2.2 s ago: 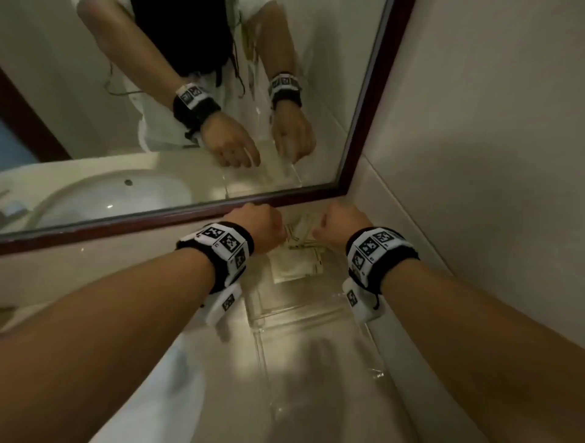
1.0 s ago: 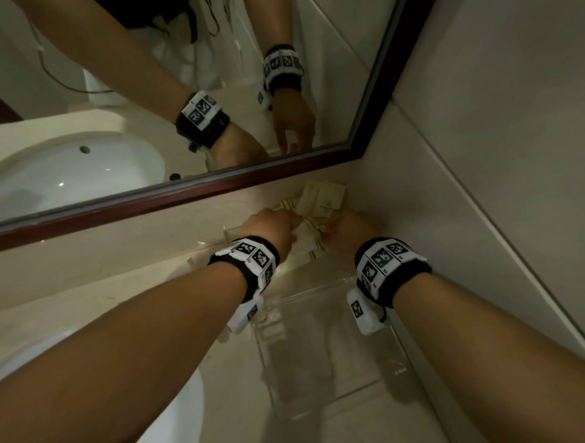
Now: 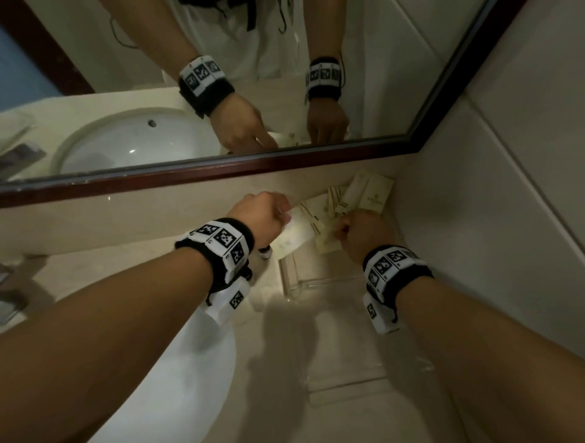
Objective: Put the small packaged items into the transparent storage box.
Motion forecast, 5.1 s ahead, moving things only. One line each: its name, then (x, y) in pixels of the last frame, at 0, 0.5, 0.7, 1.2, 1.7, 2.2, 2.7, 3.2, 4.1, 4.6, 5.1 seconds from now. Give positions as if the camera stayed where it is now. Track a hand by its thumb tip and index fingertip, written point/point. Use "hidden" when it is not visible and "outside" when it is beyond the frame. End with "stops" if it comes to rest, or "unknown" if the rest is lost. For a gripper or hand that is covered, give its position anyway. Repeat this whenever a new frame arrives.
small cream striped sachet: (294, 234) (337, 310) (340, 337) (337, 360) (337, 350) (326, 355) stops
small cream striped sachet: (329, 234) (365, 292) (372, 324) (374, 355) (363, 350) (371, 350) stops
small cream striped sachet: (317, 210) (317, 210) (317, 210) (317, 210) (317, 210) (317, 210) (317, 210) (336, 229) (331, 230) (350, 288) (335, 318)
small cream striped sachet: (376, 194) (376, 194) (376, 194) (376, 194) (376, 194) (376, 194) (376, 194) (373, 193) (377, 199) (393, 270) (374, 310)
left hand: (286, 214)/(291, 216) (331, 288)/(336, 282) (337, 318)/(348, 309) (335, 340)/(340, 332) (327, 341)/(323, 328) (333, 258)/(327, 255) (335, 234)/(325, 228) (325, 232)/(326, 237) (321, 233)/(317, 241) (338, 292)/(333, 295) (319, 317)/(317, 319)
right hand: (336, 228)/(340, 233) (377, 289)/(380, 293) (384, 321)/(388, 330) (386, 345)/(389, 347) (382, 347)/(383, 339) (368, 259)/(374, 254) (373, 219)/(382, 222) (361, 202)/(371, 213) (374, 215)/(373, 223) (392, 281)/(399, 295) (372, 314)/(383, 324)

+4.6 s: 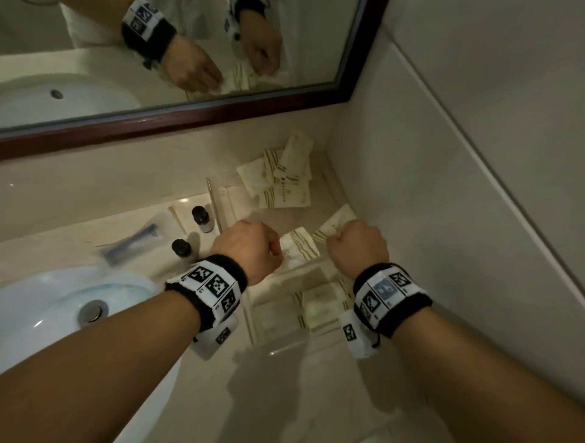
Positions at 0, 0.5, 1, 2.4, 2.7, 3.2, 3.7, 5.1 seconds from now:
small cream striped sachet: (296, 248) (287, 283) (276, 289) (276, 289) (276, 289) (276, 289) (276, 289) hidden
small cream striped sachet: (335, 225) (321, 267) (313, 274) (313, 274) (313, 274) (313, 274) hidden hidden
small cream striped sachet: (256, 174) (256, 174) (256, 174) (263, 172) (254, 179) (265, 224) (281, 277) (276, 283)
narrow small cream sachet: (294, 155) (294, 155) (294, 155) (305, 158) (324, 173) (351, 231) (331, 265) hidden
left hand: (283, 254)/(277, 257) (268, 283)/(267, 286) (283, 257)/(274, 251) (256, 171)/(249, 169) (243, 176)/(239, 192) (250, 221)/(237, 243) (261, 279)/(260, 296) (286, 191)/(277, 181)
right hand: (336, 235)/(343, 249) (320, 272)/(331, 280) (311, 234)/(322, 246) (300, 168)/(305, 173) (316, 187)/(320, 197) (341, 241)/(344, 252) (326, 282)/(324, 298) (310, 202)/(316, 214)

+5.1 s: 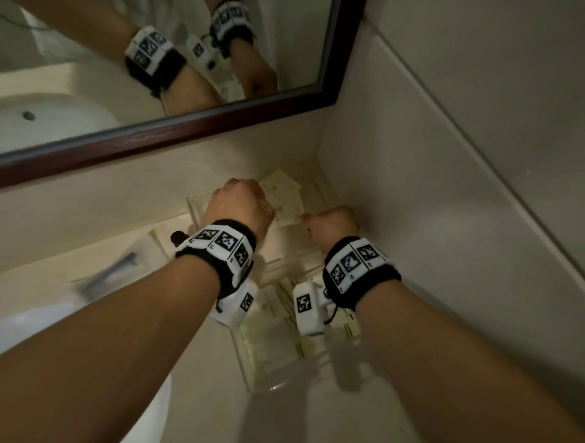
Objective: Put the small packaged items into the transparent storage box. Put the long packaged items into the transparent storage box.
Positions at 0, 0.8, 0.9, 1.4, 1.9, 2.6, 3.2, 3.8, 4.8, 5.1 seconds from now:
small cream striped sachet: (279, 185) (280, 190) (283, 190) (283, 193) (296, 249) (295, 333) (282, 356) (239, 342) hidden hidden
small cream striped sachet: (288, 210) (288, 216) (293, 218) (304, 230) (328, 287) (339, 337) (334, 333) hidden hidden hidden
left hand: (273, 206)/(263, 195) (270, 213)/(261, 199) (280, 216)/(265, 199) (272, 208)/(265, 216) (288, 271)/(281, 274) (266, 348)/(276, 354) (248, 350)/(270, 347) (135, 349)/(139, 359) outside outside
right hand: (300, 216)/(308, 227) (306, 219)/(308, 231) (310, 223)/(312, 235) (319, 236)/(321, 248) (345, 291)/(352, 312) (357, 338)/(370, 353) (356, 316)/(368, 327) (218, 285)/(239, 306) outside outside

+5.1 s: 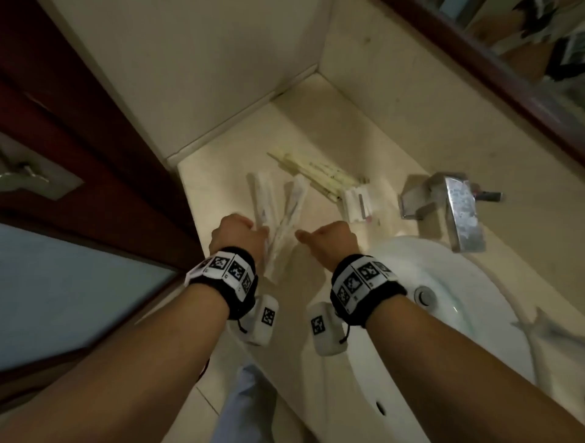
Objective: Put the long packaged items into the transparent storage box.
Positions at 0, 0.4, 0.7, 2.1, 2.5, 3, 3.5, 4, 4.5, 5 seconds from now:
long white wrapped packet: (263, 203) (268, 204) (275, 203) outside outside outside outside outside outside hidden
long white wrapped packet: (287, 226) (288, 225) (303, 225) outside outside outside outside outside outside hidden
left hand: (268, 222)/(255, 224) (278, 224)/(264, 239) (282, 217)/(270, 230) outside outside outside outside outside (557, 327)/(542, 324) (358, 196)/(353, 204)
right hand: (296, 229)/(310, 249) (281, 236)/(292, 248) (299, 234)/(311, 247) outside outside outside outside outside outside (409, 202)/(403, 227)

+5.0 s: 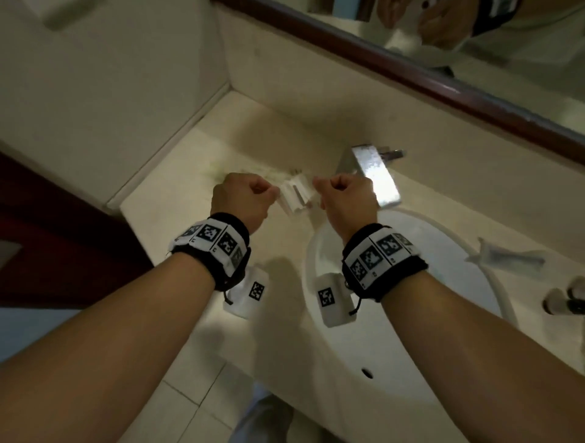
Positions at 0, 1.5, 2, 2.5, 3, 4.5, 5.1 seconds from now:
long cream striped packet: hidden (229, 173) (169, 174) (186, 175) (314, 164) outside outside
long cream striped packet: hidden (265, 167) (233, 182) (244, 160) (389, 182) outside outside
left hand: (276, 185)/(275, 193) (207, 179)/(210, 177) (164, 180)/(170, 182) (181, 185)/(186, 187) (295, 180)/(298, 183) outside outside
right hand: (318, 177)/(321, 200) (287, 164)/(279, 152) (249, 181)/(241, 173) (251, 158)/(255, 158) (388, 171)/(385, 187) outside outside

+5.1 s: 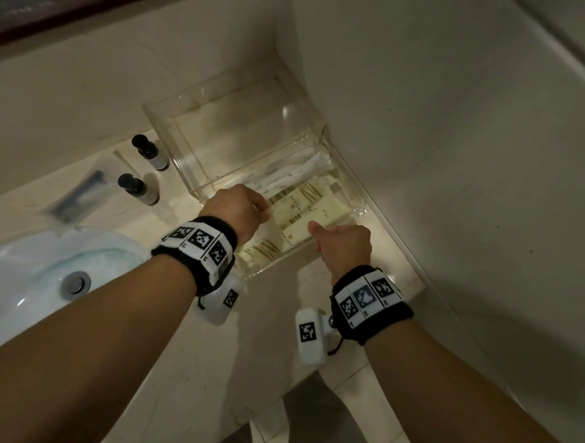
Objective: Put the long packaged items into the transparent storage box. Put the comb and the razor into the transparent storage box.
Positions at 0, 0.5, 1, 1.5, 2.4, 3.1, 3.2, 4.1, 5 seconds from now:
long cream striped packet: (300, 230) (280, 241) stops
long cream striped packet: outside outside outside outside outside outside outside outside (212, 193)
clear packet of white toiletries: outside outside outside outside outside outside outside outside (283, 160)
left hand: (265, 212)/(269, 212) (266, 211)/(258, 207) (58, 230)/(53, 239) outside outside outside outside outside (201, 165)/(206, 183)
right hand: (310, 221)/(315, 242) (308, 218)/(324, 238) (119, 211)/(139, 242) outside outside outside outside outside (280, 169)/(287, 199)

